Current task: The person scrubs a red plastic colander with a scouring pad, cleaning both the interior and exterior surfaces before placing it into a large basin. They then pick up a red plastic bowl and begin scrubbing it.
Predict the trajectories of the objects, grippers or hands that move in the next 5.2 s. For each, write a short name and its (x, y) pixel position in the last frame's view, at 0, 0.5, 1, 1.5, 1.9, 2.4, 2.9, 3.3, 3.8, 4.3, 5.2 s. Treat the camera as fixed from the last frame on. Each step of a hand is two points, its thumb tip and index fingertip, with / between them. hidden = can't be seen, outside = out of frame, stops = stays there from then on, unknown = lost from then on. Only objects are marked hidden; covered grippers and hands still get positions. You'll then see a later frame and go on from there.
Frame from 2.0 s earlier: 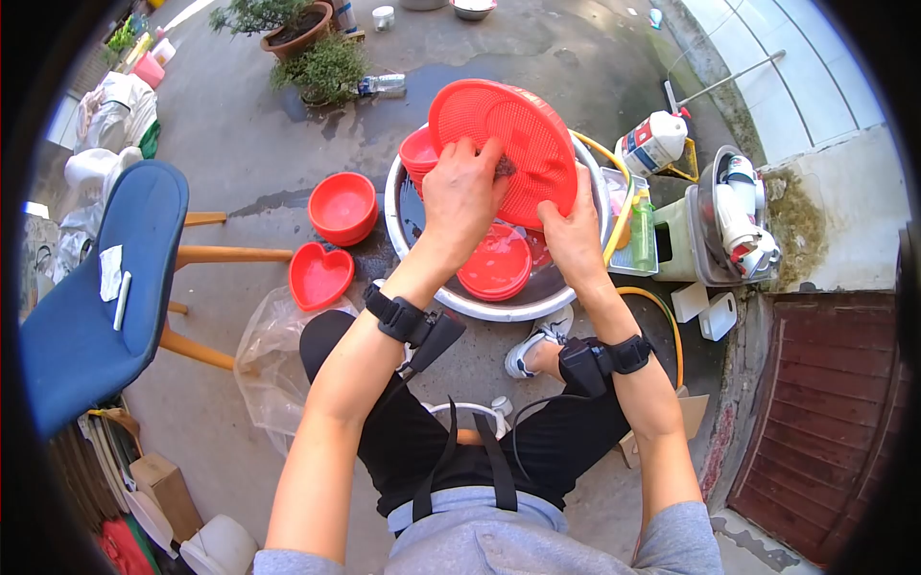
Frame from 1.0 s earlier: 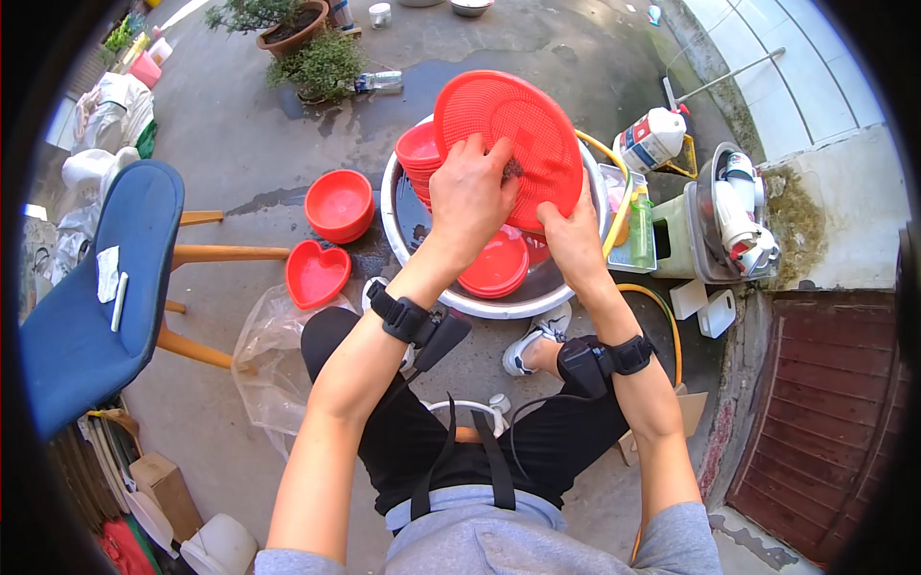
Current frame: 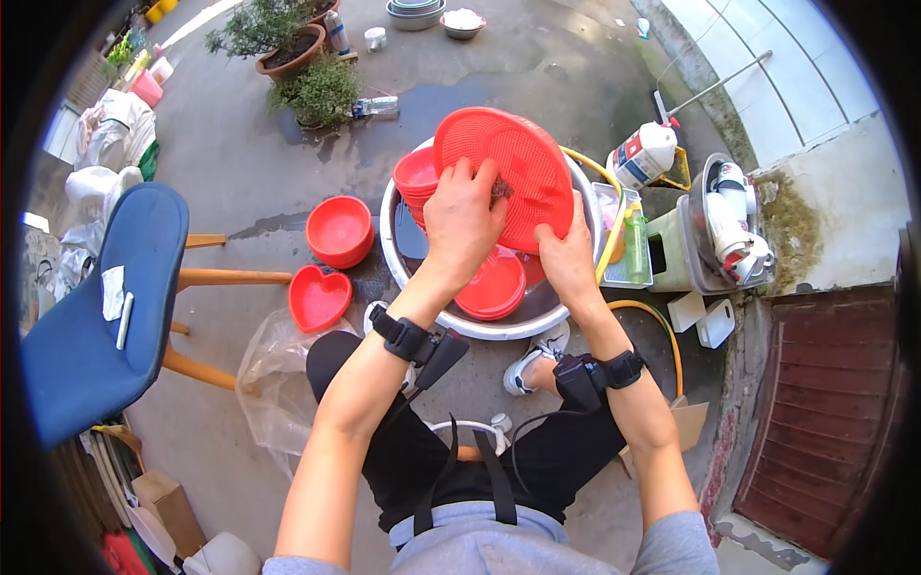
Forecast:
red plastic colander: (505, 177) (550, 145) (524, 128) (515, 150) (538, 170) (527, 169) (514, 180) (550, 179) (563, 171) (547, 144) (540, 145)
steel wool scouring pad: (495, 190) (480, 189) (469, 181) (488, 195) (460, 177) (485, 192) (477, 178) (469, 190) (468, 189) (461, 193) (455, 185)
left hand: (500, 197)/(493, 174) (495, 187)/(490, 168) (481, 180)/(471, 166) (498, 200)/(493, 176) (473, 173)/(464, 156) (497, 193)/(487, 167) (484, 188)/(480, 156) (471, 199)/(471, 170) (474, 194)/(468, 165) (471, 177)/(475, 170) (477, 184)/(463, 165)
right hand: (541, 223)/(553, 184) (566, 202)/(568, 174) (565, 179)/(591, 152) (504, 229)/(503, 194) (581, 173)/(560, 160) (589, 175)/(567, 156) (571, 180)/(547, 166) (607, 181)/(589, 161) (618, 180)/(604, 160) (543, 217)/(527, 202) (564, 196)/(545, 181)

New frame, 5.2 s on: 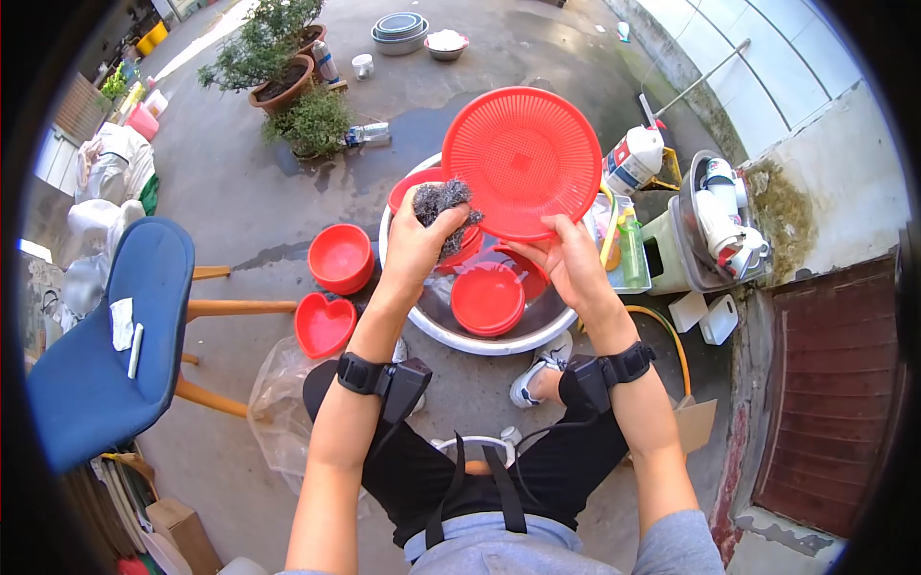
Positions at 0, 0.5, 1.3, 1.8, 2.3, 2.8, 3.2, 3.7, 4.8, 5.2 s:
red plastic colander: (521, 164) (499, 188) (498, 231) (486, 239) (485, 253) (480, 261) (478, 256) (479, 260) (477, 252) (474, 251)
steel wool scouring pad: (443, 210) (493, 216) (502, 237) (491, 223) (495, 231) (491, 230) (495, 238) (487, 234) (492, 235) (505, 237)
left hand: (464, 207)/(450, 190) (488, 223)/(497, 194) (516, 237)/(502, 221) (501, 228)/(489, 203) (494, 241)/(504, 218) (491, 243)/(498, 221) (497, 250)/(503, 230) (490, 241)/(496, 224) (496, 241)/(501, 224) (504, 246)/(507, 223)
right hand: (547, 211)/(529, 198) (531, 225)/(522, 204) (553, 193)/(546, 185) (547, 192)/(527, 190) (539, 195)/(518, 204) (530, 205)/(514, 207) (526, 209)/(518, 205) (530, 212)/(521, 207) (535, 205)/(527, 197) (530, 209)/(520, 199)

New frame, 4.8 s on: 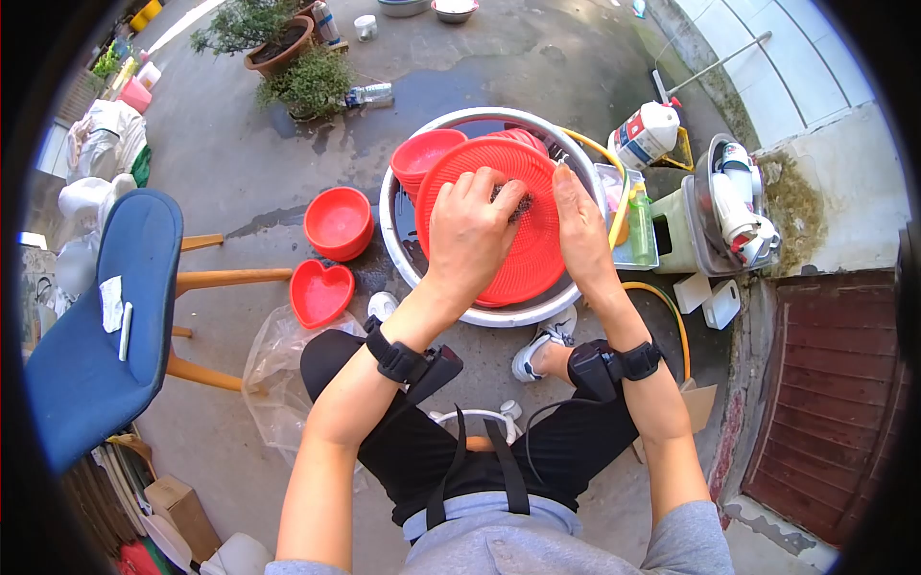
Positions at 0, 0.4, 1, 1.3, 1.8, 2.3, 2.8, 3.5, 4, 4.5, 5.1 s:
red plastic colander: (492, 220) (489, 219) (489, 226) (487, 227) (519, 187) (530, 179) (498, 259) (483, 262) (506, 240) (586, 146) (523, 160)
steel wool scouring pad: (511, 203) (524, 205) (526, 210) (519, 199) (477, 170) (434, 155) (481, 258) (474, 269) (483, 238) (509, 171) (528, 142)
left hand: (515, 209)/(521, 190) (522, 215)/(528, 191) (527, 224)/(532, 205) (524, 217)/(526, 200) (486, 174)/(478, 144) (448, 150)/(430, 129) (483, 266)/(483, 246) (474, 277)/(476, 262) (491, 246)/(482, 227) (525, 172)/(516, 150) (537, 160)/(525, 120)
right hand: (561, 173)/(548, 163) (556, 177)/(541, 165) (554, 183)/(539, 170) (549, 187)/(537, 173) (587, 167)/(573, 152) (612, 167)/(583, 155) (531, 261)/(530, 253) (511, 260)/(518, 259) (523, 234)/(545, 222) (620, 157)/(630, 147) (569, 179)/(577, 146)

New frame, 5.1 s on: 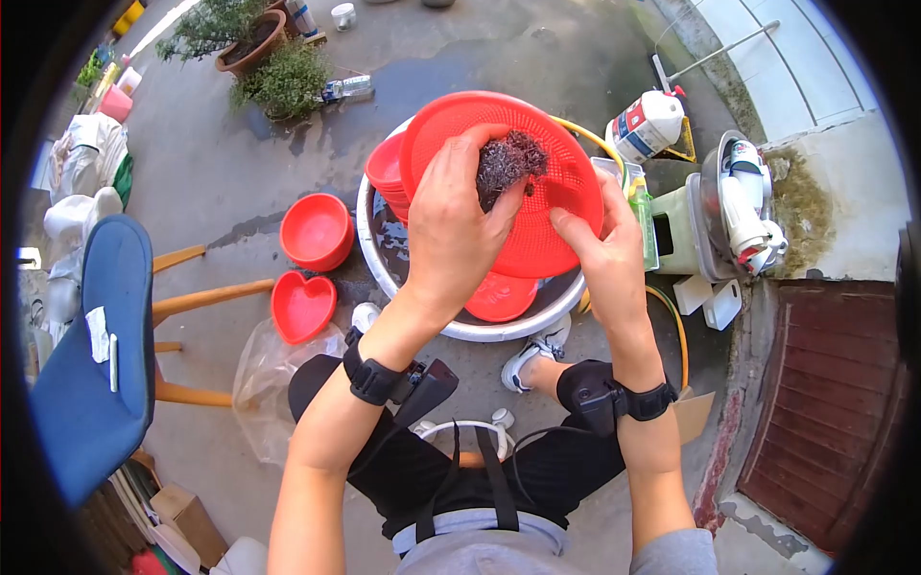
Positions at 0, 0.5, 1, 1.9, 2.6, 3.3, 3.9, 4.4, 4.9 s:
red plastic colander: (502, 184) (495, 212) (487, 218) (487, 225) (480, 229) (549, 209) (528, 258) (549, 197) (519, 184)
steel wool scouring pad: (508, 164) (538, 206) (519, 194) (538, 225) (514, 204) (384, 172) hidden hidden hidden
left hand: (520, 186)/(504, 136) (537, 222)/(544, 177) (518, 206)/(520, 169) (530, 218)/(530, 200) (509, 202)/(506, 184) (374, 146)/(375, 121) (470, 216)/(462, 190) (469, 192)/(484, 186) (432, 176)/(438, 160)
right hand: (559, 209)/(571, 163) (584, 198)/(561, 156) (587, 204)/(550, 168) (570, 207)/(548, 179) (561, 210)/(540, 176) (690, 187)/(636, 156) (640, 197)/(582, 189) (575, 247)/(524, 223) (567, 223)/(538, 210)

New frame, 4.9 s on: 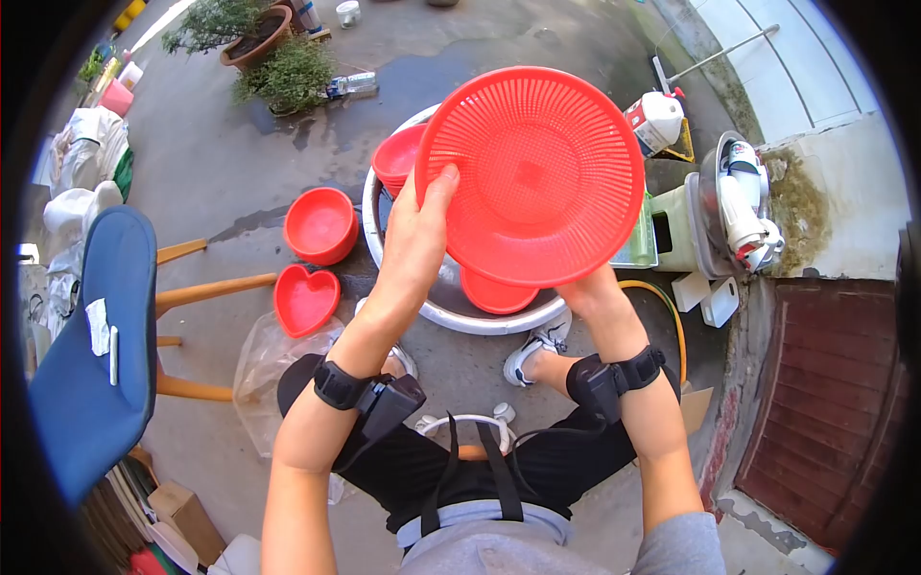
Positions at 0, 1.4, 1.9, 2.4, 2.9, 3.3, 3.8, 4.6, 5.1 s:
red plastic colander: (530, 177) (538, 191) (533, 189) (536, 202) (534, 212) (536, 218) (534, 205) (536, 226) (538, 229)
steel wool scouring pad: hidden (507, 195) (557, 175) (523, 188) (505, 208) (510, 203) (502, 195) (511, 206) (522, 202)
left hand: (450, 166)/(453, 151) (500, 216)/(491, 184) (481, 213)/(480, 165) (476, 209)/(477, 176) (473, 220)/(479, 181) (474, 231)/(480, 187) (470, 231)/(472, 173) (474, 249)/(482, 185) (474, 250)/(480, 186)
right hand: (574, 216)/(545, 203) (506, 222)/(496, 191) (551, 183)/(566, 152) (518, 189)/(526, 166) (494, 201)/(503, 185) (503, 193)/(522, 183) (495, 194)/(503, 173) (508, 203)/(514, 192) (512, 199)/(517, 189)

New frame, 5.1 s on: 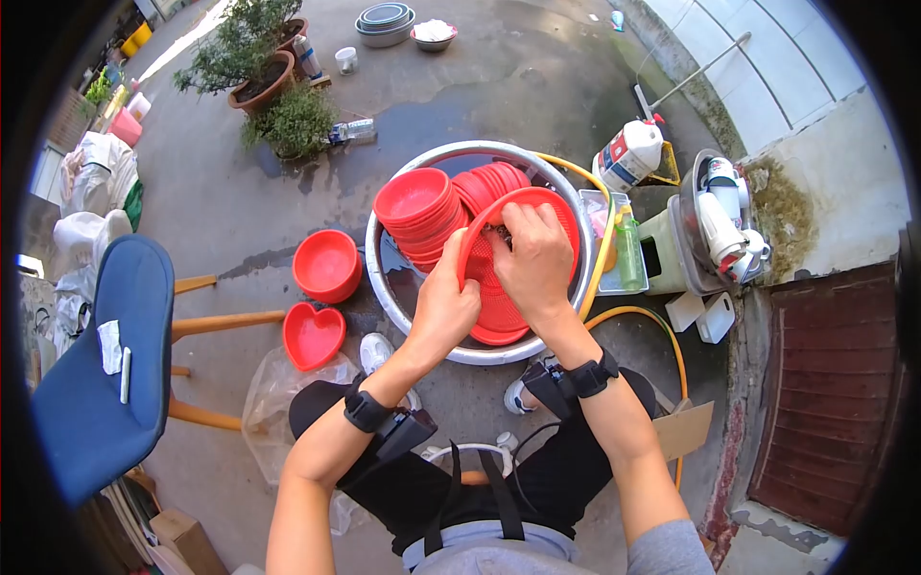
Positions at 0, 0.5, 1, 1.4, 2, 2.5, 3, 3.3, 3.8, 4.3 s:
red plastic colander: (520, 259) (517, 259) (515, 262) (514, 259) (514, 263) (508, 263) (511, 263) (511, 267) (473, 285) (464, 300)
steel wool scouring pad: (504, 236) (493, 247) (489, 247) (483, 258) (507, 234) (526, 228) (512, 235) (484, 263) (521, 262) (483, 307)
left hand: (465, 281)/(468, 224) (463, 279)/(464, 224) (463, 281)/(466, 226) (461, 280)/(466, 226) (463, 283)/(466, 230) (464, 281)/(468, 231) (467, 280)/(470, 247) (463, 281)/(463, 246) (435, 293)/(437, 276) (435, 302)/(426, 299)
right hand: (495, 234)/(499, 225) (486, 239)/(491, 231) (484, 243)/(489, 233) (475, 252)/(480, 244) (499, 232)/(504, 222) (512, 227)/(522, 217) (504, 232)/(510, 224) (474, 262)/(477, 251) (512, 266)/(517, 251) (478, 303)/(485, 292)

